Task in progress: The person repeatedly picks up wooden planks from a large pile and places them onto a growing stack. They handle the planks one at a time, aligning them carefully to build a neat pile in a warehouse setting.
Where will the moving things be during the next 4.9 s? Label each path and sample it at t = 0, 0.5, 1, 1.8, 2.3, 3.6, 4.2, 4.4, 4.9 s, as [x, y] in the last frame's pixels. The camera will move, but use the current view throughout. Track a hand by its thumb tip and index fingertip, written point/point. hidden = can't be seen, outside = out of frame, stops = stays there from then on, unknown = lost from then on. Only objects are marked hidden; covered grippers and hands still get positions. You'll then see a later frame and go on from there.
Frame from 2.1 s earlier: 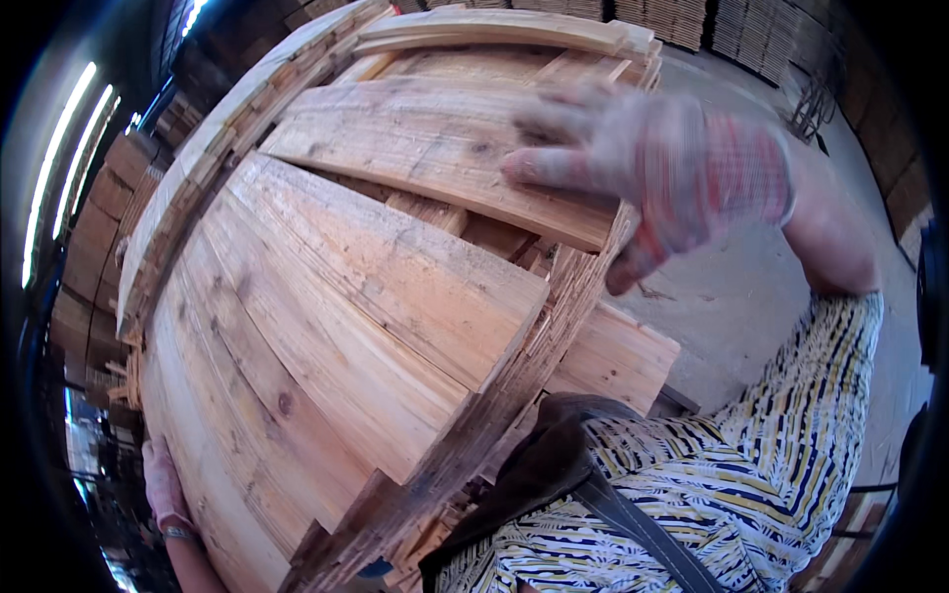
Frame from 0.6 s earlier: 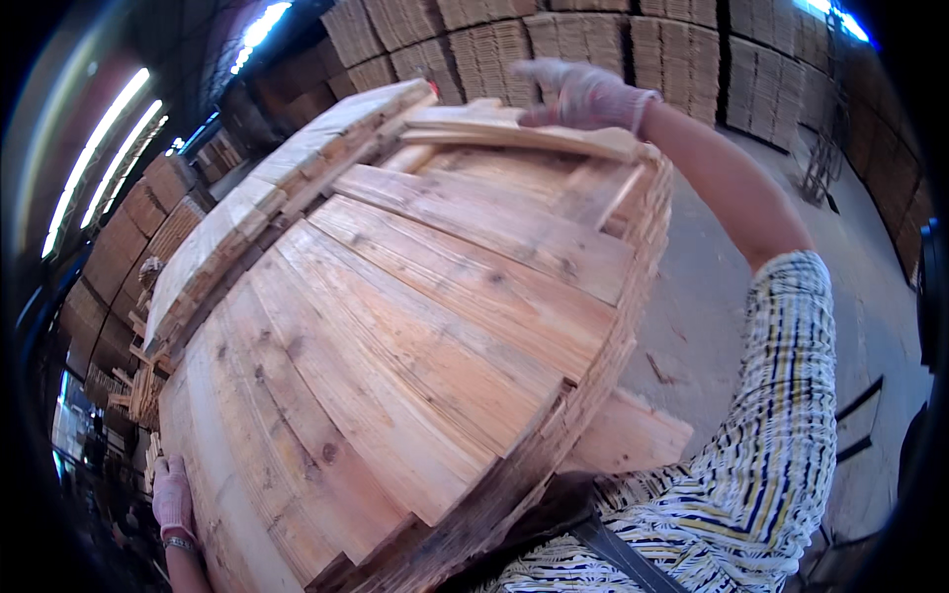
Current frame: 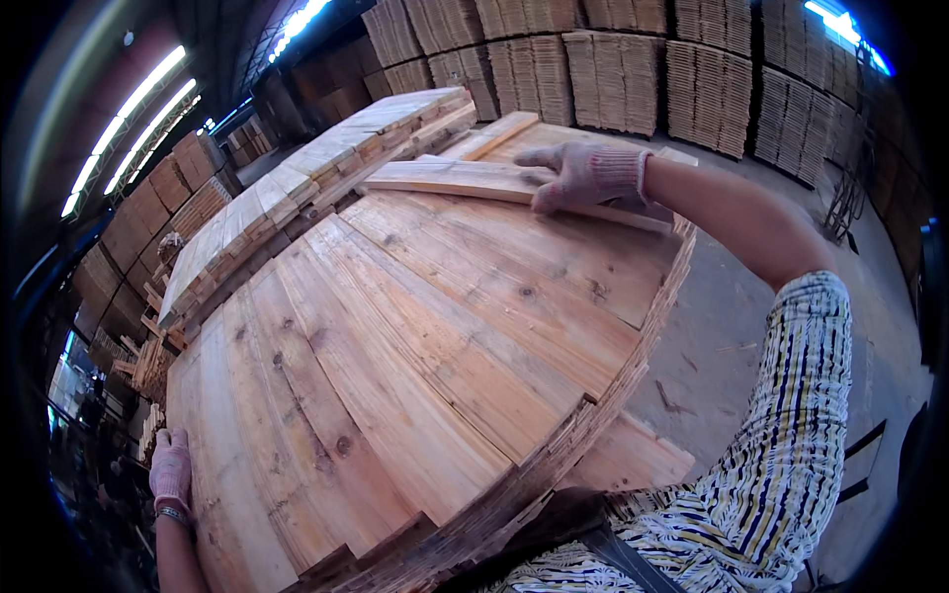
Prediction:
pale wooden plank: [504, 184] [566, 192] hidden hidden hidden hidden hidden hidden hidden
left hand: [178, 428]/[172, 433] [177, 441]/[166, 442] [179, 451]/[182, 444] outside outside outside outside outside outside
right hand: [545, 200]/[535, 160] [573, 158]/[567, 146] [731, 322]/[731, 319] outside/[501, 591] outside/[443, 590] [422, 585]/[444, 590] outside outside outside

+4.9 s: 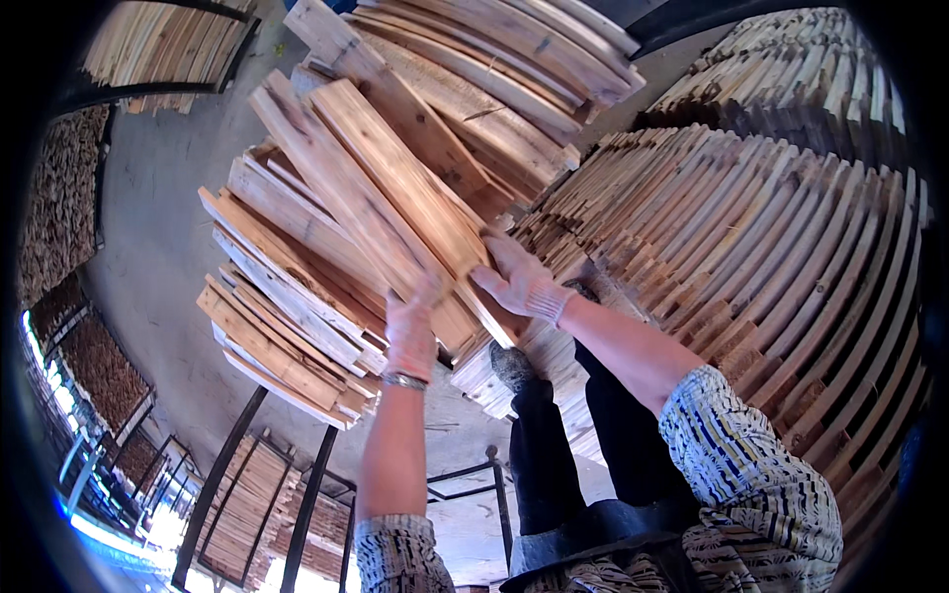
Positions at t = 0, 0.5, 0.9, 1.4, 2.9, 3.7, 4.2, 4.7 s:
bundle of wooden planks: [389, 208] [430, 248] [482, 357] outside hidden hidden hidden hidden
left hand: [430, 275]/[413, 265] [453, 313]/[434, 296] [488, 409]/[488, 384] outside/[446, 565] unknown
right hand: [475, 268]/[485, 232] [508, 241]/[494, 257] [523, 359]/[513, 337] outside/[513, 501] unknown

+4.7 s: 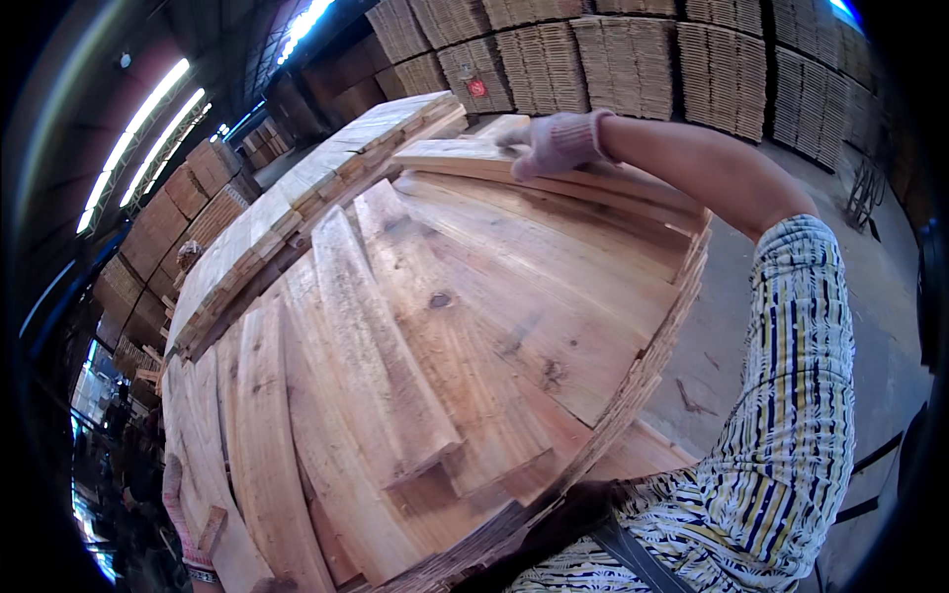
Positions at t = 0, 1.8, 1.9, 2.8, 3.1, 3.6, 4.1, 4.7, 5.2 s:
bundle of wooden planks: [252, 445] [265, 483] [265, 483] [265, 483] [265, 483] [265, 483] [265, 483] [296, 512] [321, 541]
short wooden slat: [193, 452] [193, 458] [193, 458] [193, 458] [193, 458] [193, 458] [193, 458] [237, 341] [229, 371]
left hand: [192, 488]/[174, 446] [204, 481]/[165, 446] [203, 482]/[164, 446] [181, 465]/[188, 456] [181, 504]/[185, 509] [192, 521]/[206, 537] [180, 483]/[175, 464] [196, 351]/[222, 351] [171, 377]/[205, 390]
right hand: [524, 170]/[505, 140] [494, 251]/[464, 190] [493, 252]/[471, 192] [589, 135]/[590, 127] [598, 134]/[602, 119] [604, 128]/[614, 112] [484, 197]/[487, 185] [235, 395]/[256, 342] [213, 367]/[234, 334]

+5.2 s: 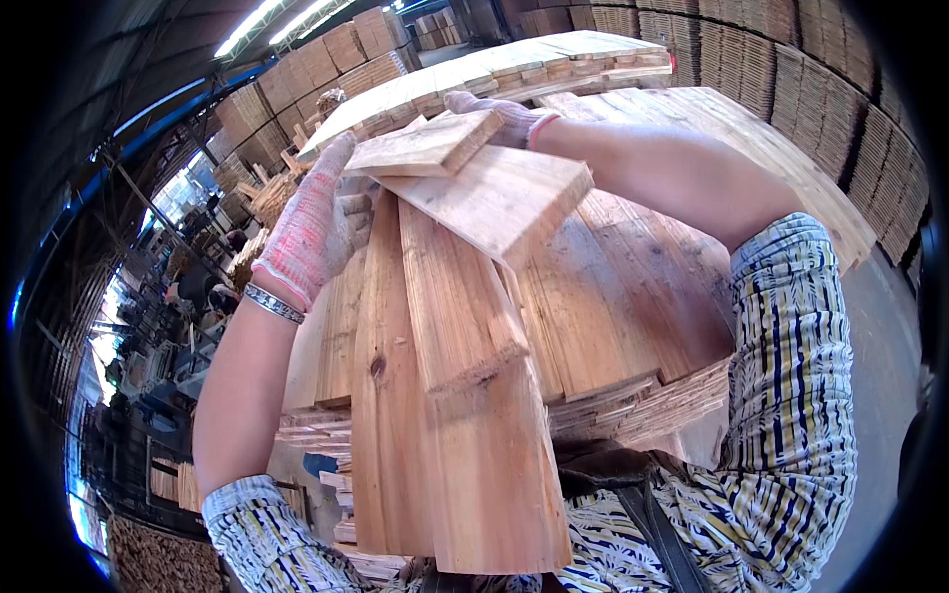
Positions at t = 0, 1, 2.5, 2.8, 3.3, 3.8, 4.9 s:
bundle of wooden planks: [445, 304] [394, 324] [413, 333] [456, 330] stops
narrow wooden plank: hidden hidden [487, 151] [622, 181] [586, 173] [631, 171] [631, 104]
short wooden slat: [423, 148] [340, 158] [298, 288] [242, 151] [380, 163] [397, 163] [448, 138]
left hand: [348, 139]/[367, 168] [331, 142]/[361, 136] [289, 353]/[289, 242] [278, 163]/[269, 91] [458, 148]/[436, 119] [439, 162]/[429, 157] [436, 155]/[423, 128]
right hand: [395, 148]/[413, 141] [364, 134]/[364, 167] [501, 180]/[474, 133] [682, 218]/[666, 170] [644, 215]/[634, 163] [678, 200]/[666, 149] [611, 99]/[612, 89]

